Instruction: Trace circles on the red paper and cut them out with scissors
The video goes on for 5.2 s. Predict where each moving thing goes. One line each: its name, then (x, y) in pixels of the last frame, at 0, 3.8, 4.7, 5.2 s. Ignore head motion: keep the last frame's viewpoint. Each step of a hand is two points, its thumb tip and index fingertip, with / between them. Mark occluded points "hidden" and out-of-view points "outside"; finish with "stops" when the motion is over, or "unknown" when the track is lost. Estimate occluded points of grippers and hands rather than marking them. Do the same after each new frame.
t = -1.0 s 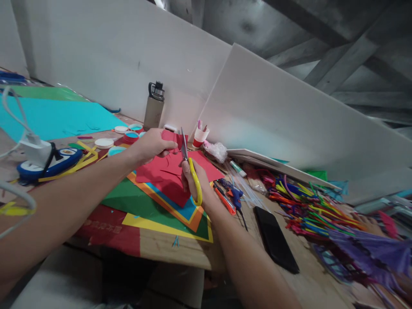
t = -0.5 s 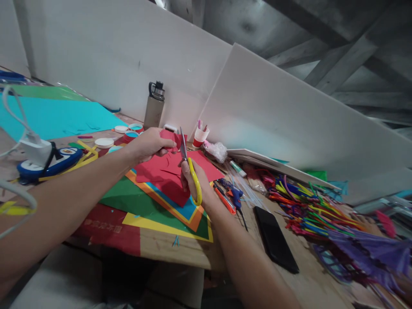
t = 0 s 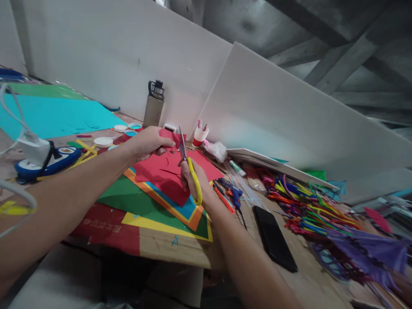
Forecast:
left hand: (178, 145)/(172, 146) (183, 143)/(176, 140) stops

